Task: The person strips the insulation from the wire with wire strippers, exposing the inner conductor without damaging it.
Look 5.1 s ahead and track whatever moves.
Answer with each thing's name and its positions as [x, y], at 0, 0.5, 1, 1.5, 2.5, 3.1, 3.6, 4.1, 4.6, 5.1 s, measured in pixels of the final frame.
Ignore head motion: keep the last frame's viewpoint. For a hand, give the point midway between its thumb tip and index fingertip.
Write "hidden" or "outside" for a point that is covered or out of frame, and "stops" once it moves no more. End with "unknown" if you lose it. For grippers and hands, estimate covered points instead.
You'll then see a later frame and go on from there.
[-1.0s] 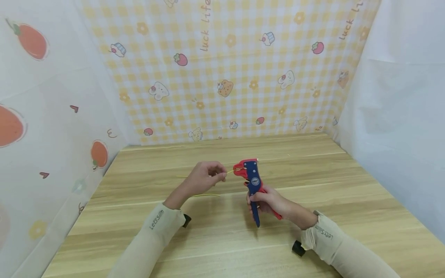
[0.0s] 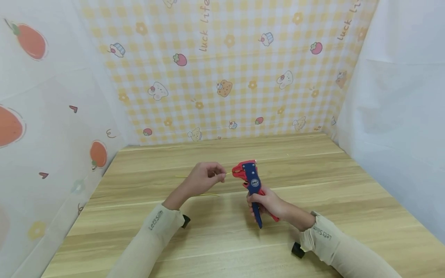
thin yellow wire: [218, 177] [217, 176] [211, 175] [207, 176] hidden [201, 179] stops
right hand: [244, 199] [246, 196] [247, 197] [248, 199] [244, 204] [244, 206] [243, 208] [243, 209] stops

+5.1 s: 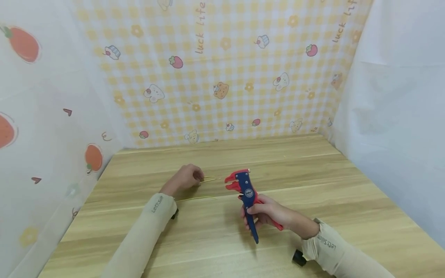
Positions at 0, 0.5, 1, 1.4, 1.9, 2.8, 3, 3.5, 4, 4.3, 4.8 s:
thin yellow wire: [193, 198] [193, 198] [193, 198] [195, 198] [195, 197] [195, 196] [195, 197] [196, 195] [199, 193] [200, 193] [203, 191]
left hand: [197, 183] [199, 185] [201, 190] [201, 197] [197, 199] [198, 197] [197, 197] [199, 195] [202, 194] [203, 193] [205, 191]

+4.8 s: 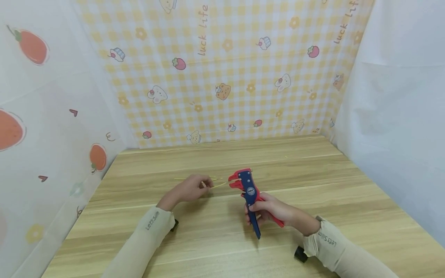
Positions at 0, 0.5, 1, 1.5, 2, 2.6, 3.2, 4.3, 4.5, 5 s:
thin yellow wire: [204, 190] [207, 186] [210, 185] [215, 185] [216, 184] [218, 184] stops
left hand: [206, 190] [209, 186] [212, 185] [216, 186] [218, 186] [218, 187] [219, 188] stops

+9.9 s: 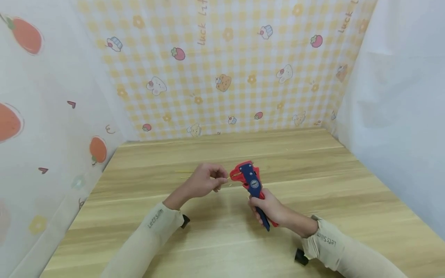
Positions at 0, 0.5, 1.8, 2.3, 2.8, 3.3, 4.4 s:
right hand: [247, 206] [246, 203] [247, 204] [245, 204] [249, 204] [248, 188] [248, 203]

